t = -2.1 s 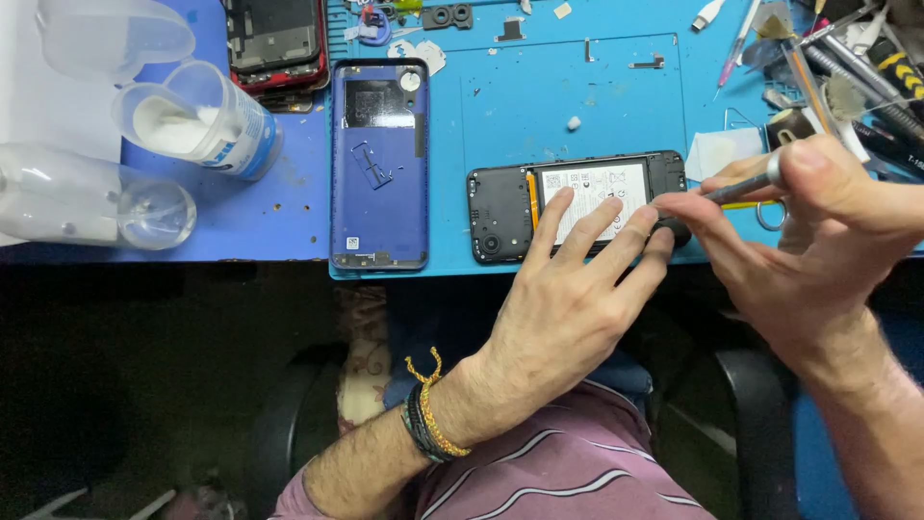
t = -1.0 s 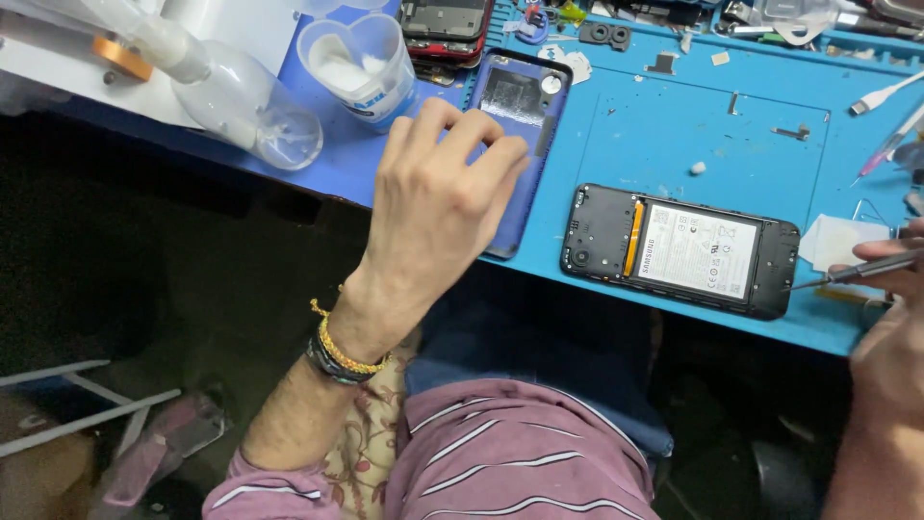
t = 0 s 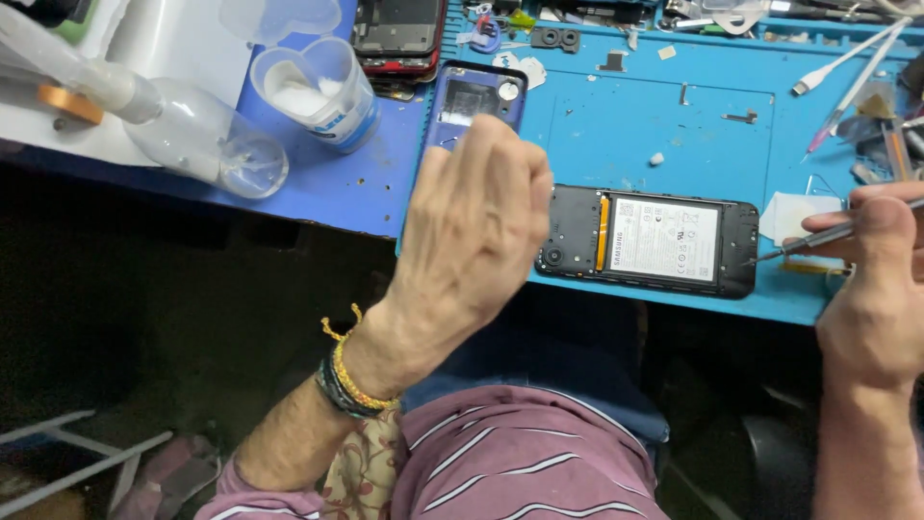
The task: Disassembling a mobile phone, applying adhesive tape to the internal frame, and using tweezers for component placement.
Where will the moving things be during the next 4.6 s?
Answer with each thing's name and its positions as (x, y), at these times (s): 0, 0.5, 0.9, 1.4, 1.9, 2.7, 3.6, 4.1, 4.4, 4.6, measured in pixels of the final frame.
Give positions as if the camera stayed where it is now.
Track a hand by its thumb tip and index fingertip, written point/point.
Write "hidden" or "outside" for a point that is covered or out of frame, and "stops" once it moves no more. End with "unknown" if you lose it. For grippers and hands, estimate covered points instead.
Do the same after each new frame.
grey precision screwdriver with silver cap: (834, 234) (915, 220) (901, 245) (857, 272) (838, 268) (824, 273) (819, 273) (816, 271) (821, 259) (812, 282)
left hand: (520, 167)/(528, 186) (716, 227)/(742, 233) (759, 248)/(745, 247) (764, 281)/(747, 276) (761, 279)/(740, 273) (720, 305)/(744, 291) stops
right hand: (886, 202)/(862, 194) (881, 209)/outside (848, 233)/outside (817, 259)/outside (835, 266)/(923, 254) (751, 266)/(833, 250) (748, 272)/(917, 243) (800, 267)/(871, 239) (785, 265)/(898, 227) (747, 269)/(829, 264)

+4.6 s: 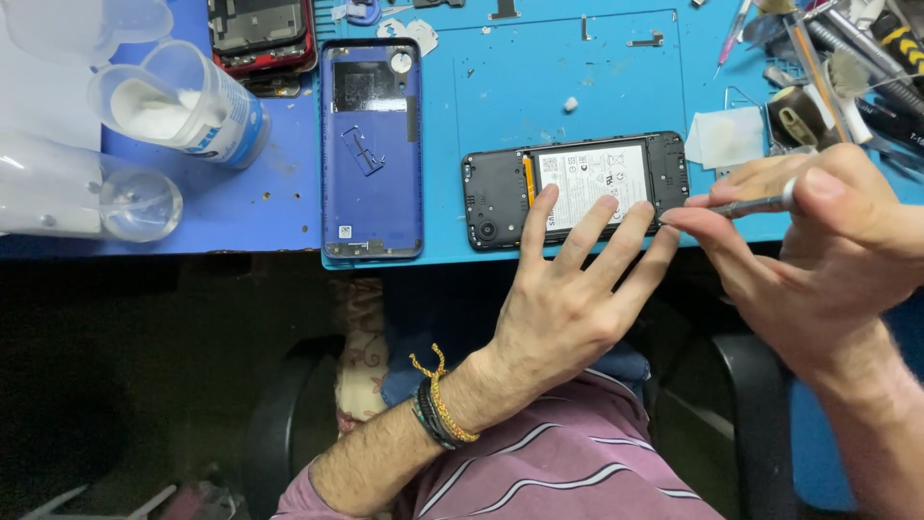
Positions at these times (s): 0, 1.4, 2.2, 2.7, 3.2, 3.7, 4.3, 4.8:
grey precision screwdriver with silver cap: (733, 209) (756, 165) (742, 178) (771, 156) (854, 184) (879, 177) (814, 184) (796, 196)
left hand: (647, 255)/(669, 227) (570, 255)/(560, 237) (324, 168)/(365, 199) (469, 178)/(451, 196) (715, 212)/(690, 220) (747, 203)/(704, 214) (722, 206)/(695, 217) (726, 215)/(694, 216)
right hand: (672, 209)/(744, 189) (808, 124)/(790, 110) (791, 131)/(776, 126) (799, 120)/(781, 123) (832, 168)/outside (865, 147)/(854, 164) (762, 179)/(922, 142) (742, 183)/(787, 187)

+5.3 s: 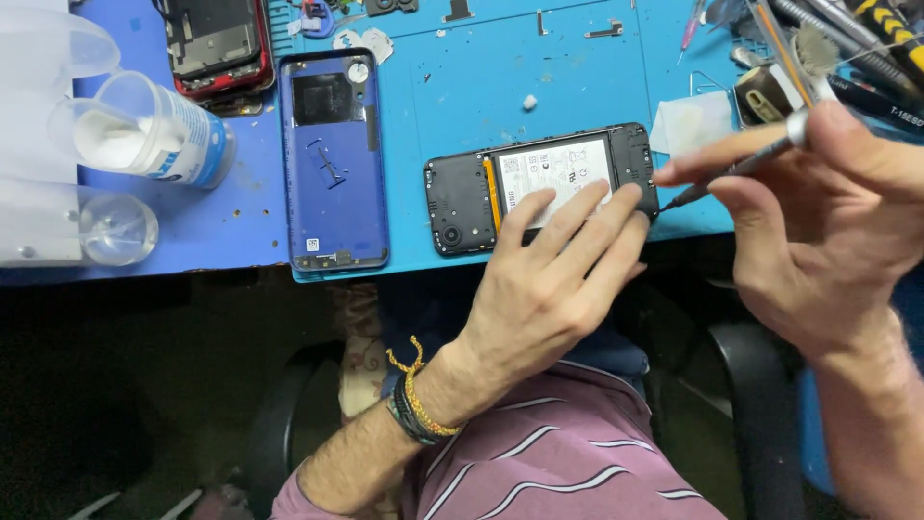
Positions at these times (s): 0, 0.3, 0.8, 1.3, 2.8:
grey precision screwdriver with silver cap: (733, 170) (731, 175) (726, 179) (728, 196) (727, 165)
right hand: (720, 167)/(725, 139) (733, 183)/(811, 115) (682, 188)/(814, 130) (667, 201)/(796, 153) (688, 169)/(791, 115)

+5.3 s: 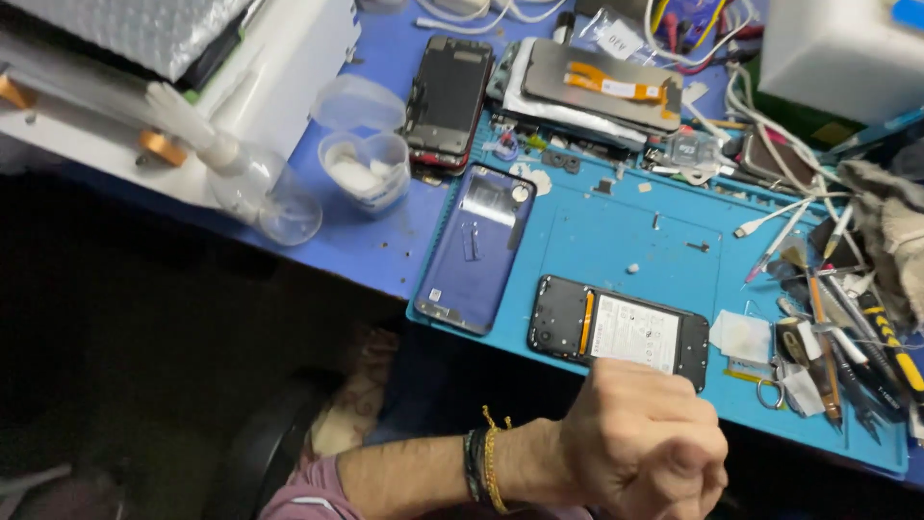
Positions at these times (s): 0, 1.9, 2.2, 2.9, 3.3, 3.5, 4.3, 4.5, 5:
grey precision screwdriver with silver cap: hidden (851, 353) (853, 345) (858, 319) (803, 307) (791, 306) (780, 301) (787, 311) (783, 303)
left hand: (692, 450)/(698, 469) (667, 346)/(661, 341) (702, 327)/(689, 333) (733, 315)/(718, 324) (708, 311)/(716, 316) (698, 314)/(708, 315) (708, 388)/(710, 341) (700, 412)/(725, 357) (708, 380)/(726, 356)

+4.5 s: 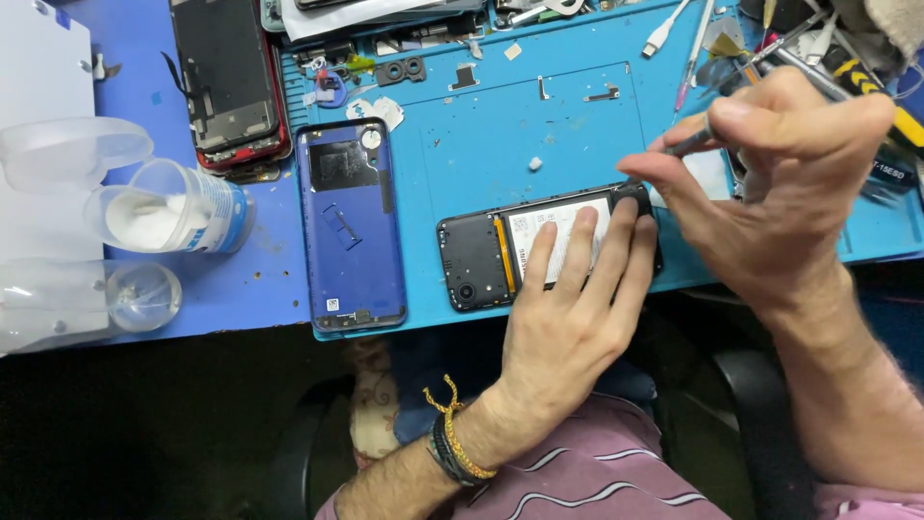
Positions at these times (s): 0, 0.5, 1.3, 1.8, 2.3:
grey precision screwdriver with silver cap: (684, 146) (672, 141) (668, 148) stops
left hand: (648, 291)/(646, 225) (633, 262)/(645, 225) stops
right hand: (629, 160)/(721, 107) (641, 158)/(735, 104) (623, 168)/(727, 123) (626, 171)/(712, 131) (642, 172)/(723, 125)

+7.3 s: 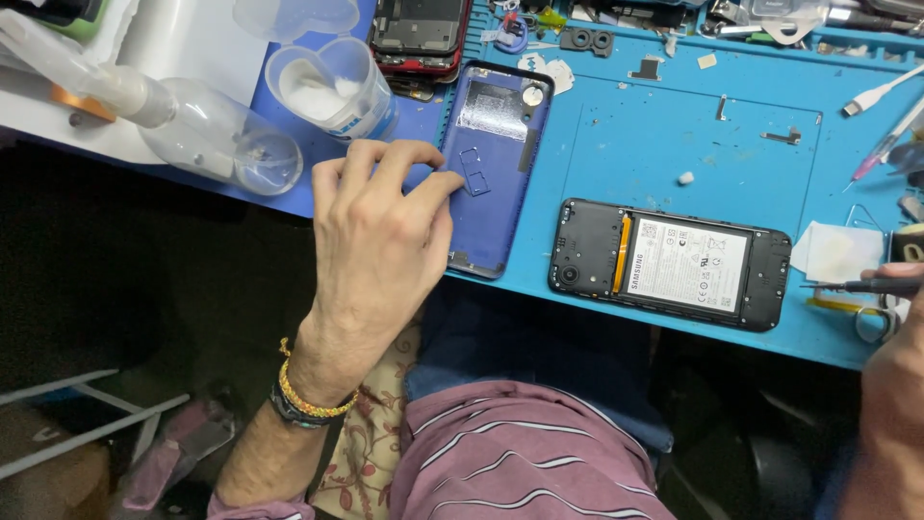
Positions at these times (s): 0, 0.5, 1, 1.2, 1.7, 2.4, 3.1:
grey precision screwdriver with silver cap: hidden (884, 287) (882, 285) (880, 284) (882, 284) outside outside
left hand: (435, 195)/(456, 185) (445, 177)/(448, 181) (464, 183)/(473, 193) (462, 180)/(472, 195) (483, 189)/(472, 187) (759, 238)/(725, 246) (861, 234)/(832, 234)

